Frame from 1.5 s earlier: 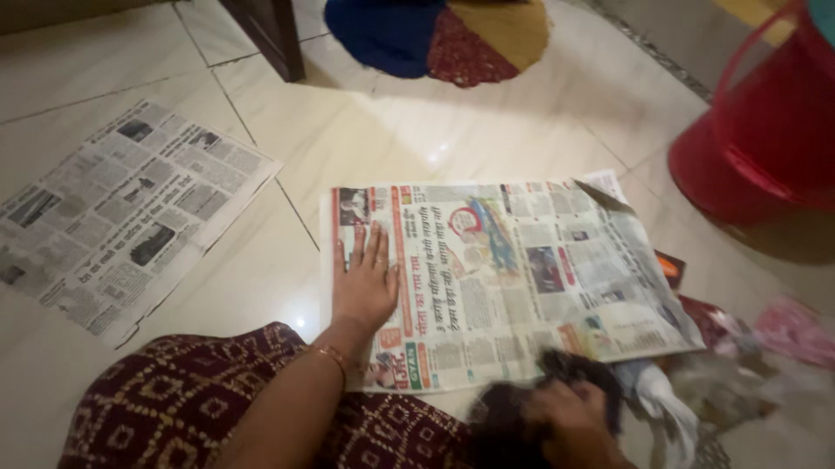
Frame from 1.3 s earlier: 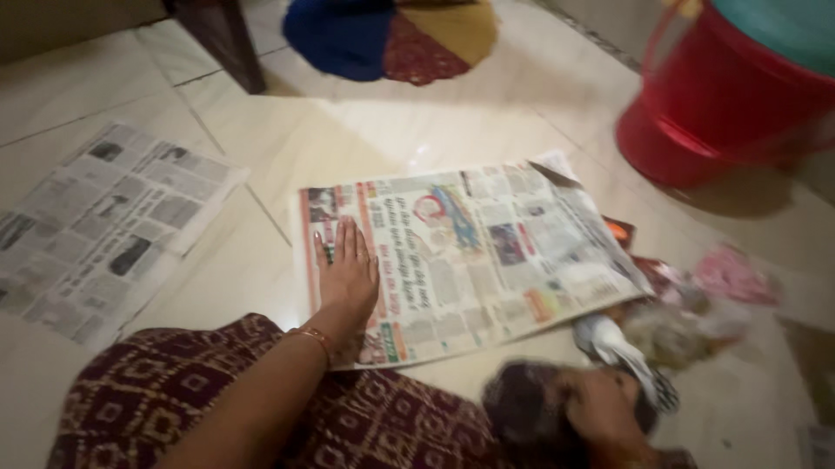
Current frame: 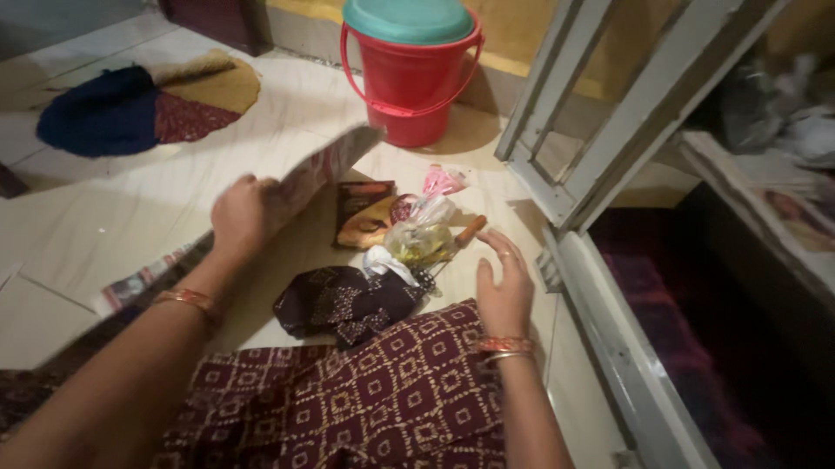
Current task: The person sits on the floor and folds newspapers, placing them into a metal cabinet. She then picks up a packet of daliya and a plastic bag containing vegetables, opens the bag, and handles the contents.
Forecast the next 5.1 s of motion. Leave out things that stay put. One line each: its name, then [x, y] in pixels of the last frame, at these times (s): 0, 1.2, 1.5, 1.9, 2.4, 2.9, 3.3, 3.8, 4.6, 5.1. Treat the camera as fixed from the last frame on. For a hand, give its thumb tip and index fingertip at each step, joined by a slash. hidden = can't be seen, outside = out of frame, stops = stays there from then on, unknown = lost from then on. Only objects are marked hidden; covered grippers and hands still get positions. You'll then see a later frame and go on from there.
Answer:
colour-printed Hindi newspaper: [254, 228] [480, 302] [461, 297] [443, 291] [450, 261] [465, 245] [512, 227] [464, 373] [464, 387] [456, 367]
left hand: [288, 197]/[278, 194] [438, 313]/[499, 340] [414, 299]/[470, 305] [338, 259]/[337, 243] [344, 162]/[345, 166] [339, 138]/[348, 136] [330, 64]/[340, 70] [268, 262]/[305, 274] [369, 256]/[356, 240] [381, 220]/[379, 207]
right hand: [484, 262]/[482, 236] [554, 289]/[619, 240] [579, 295]/[583, 284] [608, 324]/[624, 314] [618, 320]/[631, 322] [643, 314]/[659, 312] [795, 382]/[825, 404] outside outside/[650, 465] [641, 392]/[691, 394]

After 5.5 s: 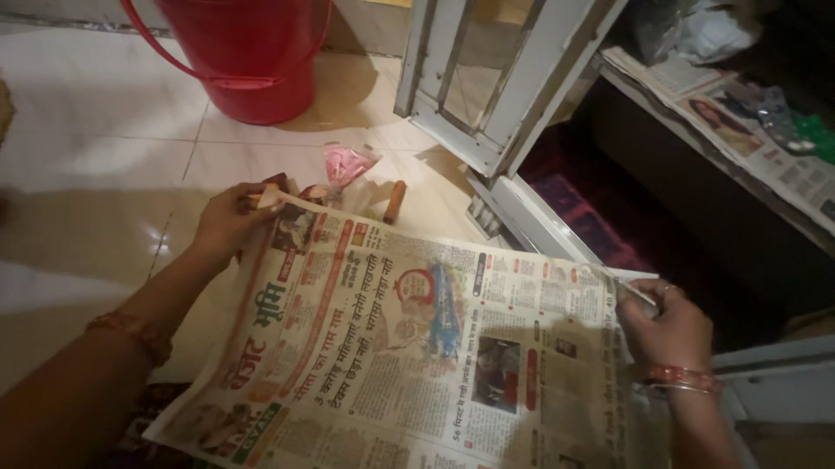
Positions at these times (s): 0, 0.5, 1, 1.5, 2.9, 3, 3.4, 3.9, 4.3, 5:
colour-printed Hindi newspaper: [444, 358] [433, 344] [450, 335] [431, 329] [440, 335] [434, 337] [439, 336] [449, 330] [541, 298] [613, 270]
left hand: [276, 210]/[267, 192] [265, 203]/[260, 191] [278, 201]/[272, 178] [498, 215]/[508, 188] [339, 254]/[342, 220] [287, 247]/[286, 214] [283, 272]/[260, 282] [268, 219]/[251, 176] [519, 153]/[539, 123] [560, 136]/[567, 109]
right hand: [624, 299]/[638, 291] [631, 270]/[641, 255] [644, 263]/[653, 254] [607, 273]/[634, 258] [627, 285]/[640, 269] [625, 304]/[646, 287] [613, 347]/[638, 340] [653, 357]/[655, 330] [710, 363]/[709, 333] [718, 350]/[726, 329]

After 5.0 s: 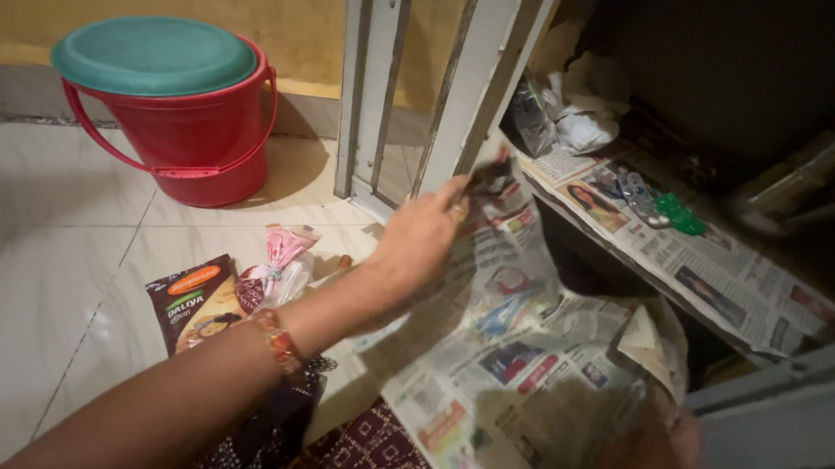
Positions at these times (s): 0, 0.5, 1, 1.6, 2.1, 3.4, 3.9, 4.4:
colour-printed Hindi newspaper: [522, 332] [526, 330] [550, 324] [547, 317] [560, 304] [586, 316] stops
left hand: [452, 226]/[456, 206] [508, 235]/[507, 218] [533, 199]/[533, 177] [522, 208]/[523, 192] [490, 260]/[482, 248] [476, 310]/[476, 254] [392, 317]/[358, 234] [341, 379]/[288, 284]
right hand: [629, 399]/[634, 377] [619, 357]/[636, 344] [644, 296]/[658, 296] [598, 307]/[613, 308] [538, 316]/[554, 314] [480, 318]/[546, 288] [402, 332]/[485, 270] [356, 400]/[433, 313]

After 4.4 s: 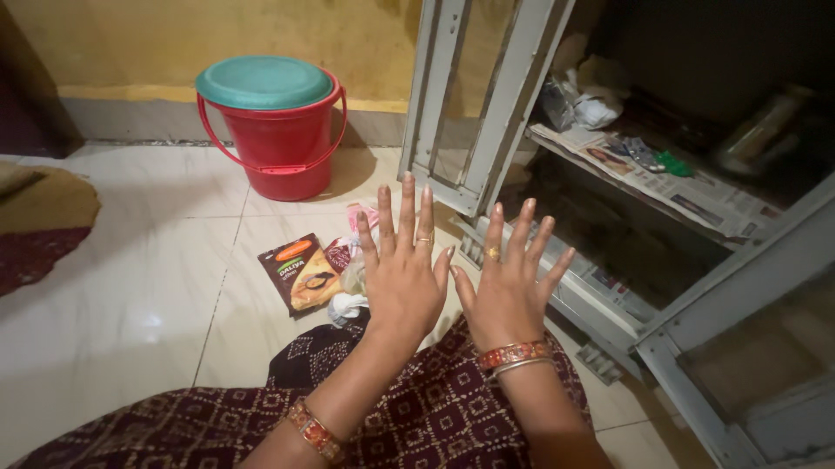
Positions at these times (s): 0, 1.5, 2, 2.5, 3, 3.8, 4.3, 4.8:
colour-printed Hindi newspaper: [603, 267] [603, 267] [603, 267] [603, 267] [603, 267] [583, 264] [568, 268] [582, 281]
left hand: [447, 251]/[424, 188] [444, 203]/[399, 134] [453, 151]/[383, 108] [487, 204]/[469, 182] [505, 238]/[502, 220] [516, 246]/[513, 224] [517, 261]/[516, 235] [516, 261]/[516, 235]
right hand: [454, 269]/[501, 208] [463, 227]/[511, 147] [475, 163]/[540, 90] [520, 219]/[543, 183] [545, 255]/[545, 233] [525, 219]/[539, 216] [521, 203]/[532, 194] [560, 239]/[572, 238]

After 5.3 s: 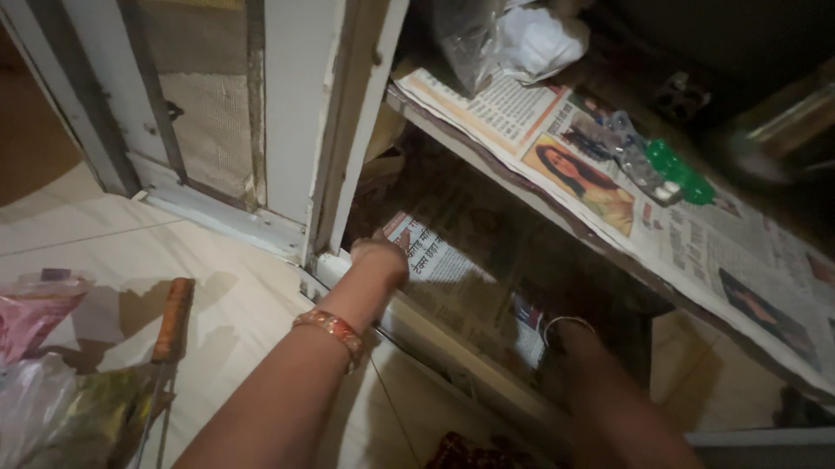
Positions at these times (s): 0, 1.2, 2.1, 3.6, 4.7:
colour-printed Hindi newspaper: [496, 280] [500, 278] [469, 266] [498, 281] [496, 288]
left hand: [403, 288]/[404, 226] [405, 267]/[386, 236] [408, 275]/[397, 238] [403, 278]/[394, 219] [554, 387]/[558, 379]
right hand: [523, 285]/[541, 288] [377, 237]/[383, 233] [403, 183]/[407, 179] [546, 361]/[550, 360] [526, 419]/[528, 412]

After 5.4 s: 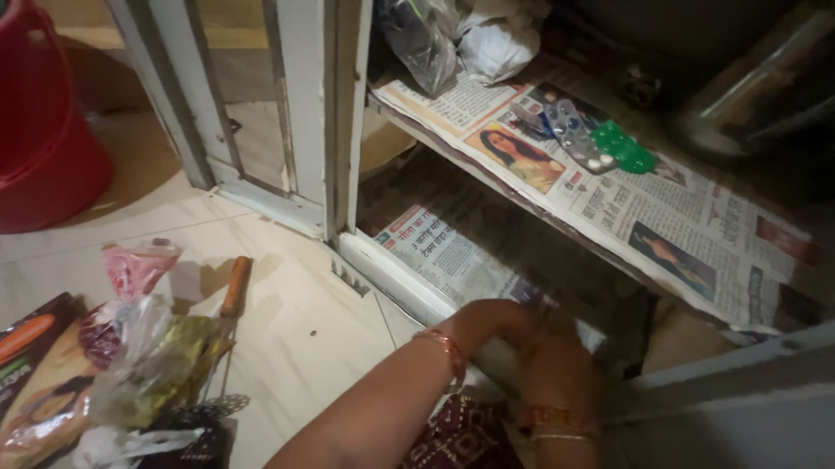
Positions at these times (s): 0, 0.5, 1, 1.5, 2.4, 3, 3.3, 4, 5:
colour-printed Hindi newspaper: [502, 267] [517, 302] [517, 302] [517, 302] [517, 302] [517, 302] [517, 302] [517, 302] hidden
left hand: [542, 346]/[542, 341] [327, 282]/[410, 255] [114, 344]/[338, 255] unknown
right hand: [536, 344]/[544, 342] [551, 347]/[480, 280] outside/[507, 303] unknown

